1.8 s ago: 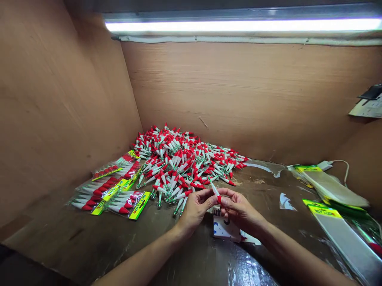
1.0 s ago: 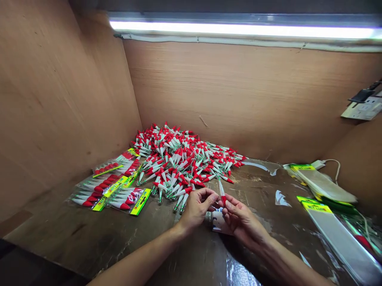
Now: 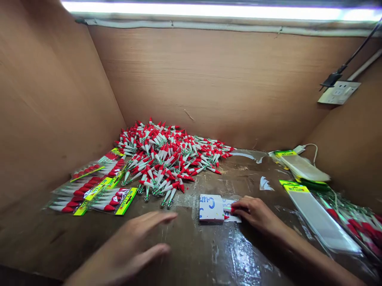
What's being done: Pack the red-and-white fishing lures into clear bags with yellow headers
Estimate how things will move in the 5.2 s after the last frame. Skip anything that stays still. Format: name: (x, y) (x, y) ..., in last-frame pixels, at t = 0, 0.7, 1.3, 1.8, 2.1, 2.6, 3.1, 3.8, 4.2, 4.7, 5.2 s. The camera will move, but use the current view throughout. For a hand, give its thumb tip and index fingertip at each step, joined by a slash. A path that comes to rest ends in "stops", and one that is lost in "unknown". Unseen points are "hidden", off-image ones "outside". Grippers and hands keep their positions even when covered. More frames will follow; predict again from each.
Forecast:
white card sleeve with blue lettering: (216, 209) (221, 208) (222, 213) (221, 213) (222, 215) (219, 206) (216, 204) (215, 208) stops
red-and-white fishing lure: (229, 208) (229, 212) (230, 218) (229, 218) (230, 219) (226, 211) (222, 209) (222, 212) stops
red-and-white fishing lure: hidden hidden (217, 161) (223, 155) (222, 158) (237, 183) (231, 202) (222, 207) stops
red-and-white fishing lure: (226, 218) (228, 217) (230, 223) (228, 223) (229, 225) (225, 216) (222, 214) (222, 217) stops
right hand: (236, 210)/(230, 209) (216, 172)/(218, 172) (216, 162)/(218, 163) (224, 159)/(225, 157) (225, 162)/(225, 161) (245, 187)/(243, 184) (241, 206)/(237, 202) (214, 177)/(211, 179) (196, 163)/(195, 164) (217, 154)/(214, 154) (210, 151)/(207, 152)

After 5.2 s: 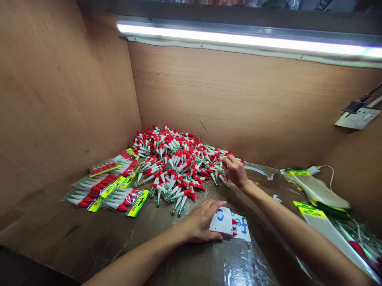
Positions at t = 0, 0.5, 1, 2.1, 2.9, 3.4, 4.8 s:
red-and-white fishing lure: hidden (227, 153) (231, 153) (228, 152) (243, 212) (233, 217) (233, 217)
left hand: (223, 244)/(228, 203) (223, 245)/(227, 204) (223, 246)/(227, 205) (218, 157)/(216, 155) (218, 234)/(222, 201) (218, 238)/(222, 205) (219, 242)/(223, 204)
right hand: (225, 161)/(221, 162) (231, 153)/(231, 151) (232, 156)/(232, 153) (231, 155)/(227, 147) (253, 211)/(249, 209) (233, 211)/(230, 213) (215, 162)/(218, 163)

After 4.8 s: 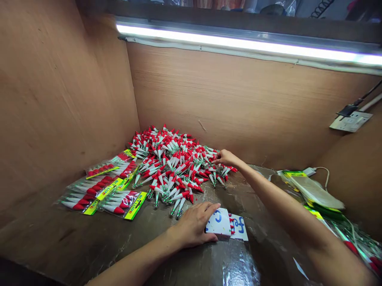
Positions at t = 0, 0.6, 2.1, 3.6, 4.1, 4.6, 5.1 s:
white card sleeve with blue lettering: (224, 224) (222, 224) (224, 222) (231, 228) (234, 225) (238, 229) (236, 230)
clear bag with yellow header: (319, 219) (319, 219) (319, 219) (319, 219) (319, 219) (351, 246) (242, 227)
red-and-white fishing lure: (232, 229) (231, 227) (233, 226) (238, 236) (240, 234) (243, 236) hidden
red-and-white fishing lure: (232, 224) (231, 221) (232, 220) (238, 230) (240, 228) (244, 231) hidden
red-and-white fishing lure: (231, 218) (230, 216) (231, 215) (238, 224) (239, 222) (242, 224) hidden
red-and-white fishing lure: (214, 160) (209, 157) (244, 202) (241, 218) (241, 216) (247, 220) hidden
red-and-white fishing lure: (232, 233) (231, 233) (232, 231) (239, 242) (240, 239) (244, 242) hidden
left hand: (217, 244)/(221, 206) (209, 168)/(209, 170) (212, 206)/(215, 204) (223, 244)/(229, 216) (222, 241)/(229, 218) (234, 232)/(234, 209) (228, 212)/(223, 208)
right hand: (213, 164)/(216, 164) (208, 157)/(212, 159) (252, 194)/(250, 195) (243, 217)/(240, 216) (294, 217)/(298, 216) (313, 218)/(312, 219) (255, 220)/(256, 202)

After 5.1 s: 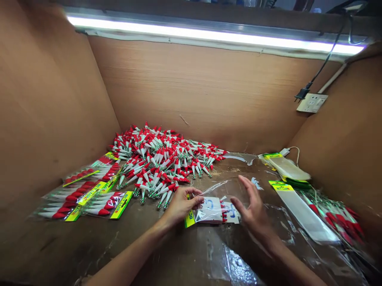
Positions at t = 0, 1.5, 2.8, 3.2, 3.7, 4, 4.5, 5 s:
white card sleeve with blue lettering: (215, 211) (225, 205) (232, 222) (237, 221) (231, 221) (229, 223) (226, 219) (232, 214)
clear bag with yellow header: (209, 206) (195, 195) (196, 212) (197, 211) (196, 209) (193, 207) (194, 205) (202, 209)
left hand: (207, 198)/(204, 195) (194, 186)/(191, 186) (219, 235)/(214, 216) (219, 224)/(218, 223) (219, 225)/(221, 226) (226, 233)/(227, 231) (224, 233)/(224, 198) (228, 242)/(231, 202)
right hand: (230, 200)/(231, 184) (229, 237)/(218, 226) (242, 236)/(232, 201) (242, 236)/(232, 199) (236, 235)/(225, 199) (229, 236)/(219, 204) (225, 236)/(222, 205) (227, 229)/(238, 186)

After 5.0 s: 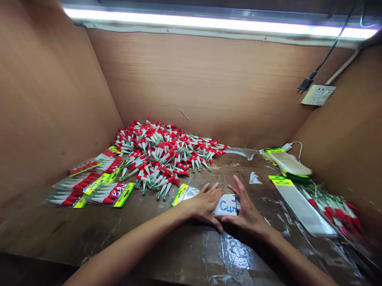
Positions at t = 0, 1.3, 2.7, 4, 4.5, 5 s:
white card sleeve with blue lettering: (227, 206) (200, 164) (240, 171) stops
clear bag with yellow header: (194, 198) (198, 210) (208, 199) (208, 202) (211, 202) (209, 209)
left hand: (223, 231)/(228, 194) (188, 183)/(207, 178) (212, 189)/(207, 191) (217, 195)/(214, 195) (210, 183)/(213, 184) (208, 182)/(208, 187)
right hand: (223, 219)/(235, 179) (207, 157)/(206, 154) (222, 170)/(223, 175) (215, 179)/(214, 171) (216, 175)/(217, 180) (212, 179)/(214, 184)

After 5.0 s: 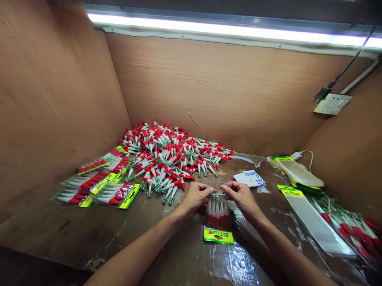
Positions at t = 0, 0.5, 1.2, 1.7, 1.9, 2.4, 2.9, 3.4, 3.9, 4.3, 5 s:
clear bag with yellow header: (218, 218) (219, 214) (216, 219) (216, 227) (217, 231) (221, 234) (221, 219) (220, 227) (219, 229) stops
red-and-white fishing lure: (213, 212) (215, 207) (212, 212) (212, 222) (214, 226) (217, 227) (217, 214) (216, 221) (215, 222) (215, 223) (215, 225)
red-and-white fishing lure: (217, 212) (219, 207) (216, 212) (216, 222) (218, 226) (222, 228) (221, 214) (221, 221) (219, 222) (220, 224) (220, 226)
red-and-white fishing lure: (222, 212) (224, 207) (220, 212) (221, 221) (222, 226) (226, 228) (226, 214) (225, 221) (224, 223) stops
red-and-white fishing lure: (226, 212) (228, 207) (224, 212) (225, 221) (226, 226) (230, 228) (231, 213) (229, 221) (229, 224) stops
red-and-white fishing lure: (209, 212) (211, 207) (208, 212) (208, 222) (209, 225) (213, 226) (212, 213) (212, 220) (211, 221) (211, 223) (211, 225)
left hand: (217, 189)/(217, 194) (220, 192)/(220, 196) (216, 188)/(218, 188) (215, 195)/(218, 203) (218, 196)/(218, 207) (225, 199)/(228, 202) (218, 187)/(221, 187) (221, 196)/(221, 197) (217, 198)/(218, 200) (220, 217)/(222, 195) (213, 243)/(221, 210)
right hand: (222, 186)/(222, 191) (227, 182)/(225, 187) (224, 186)/(223, 180) (217, 191)/(215, 192) (220, 190)/(219, 195) (251, 186)/(250, 189) (288, 191)/(284, 185) (226, 199)/(225, 205) (228, 202)/(226, 204) (230, 204)/(227, 206) (238, 223)/(225, 217)

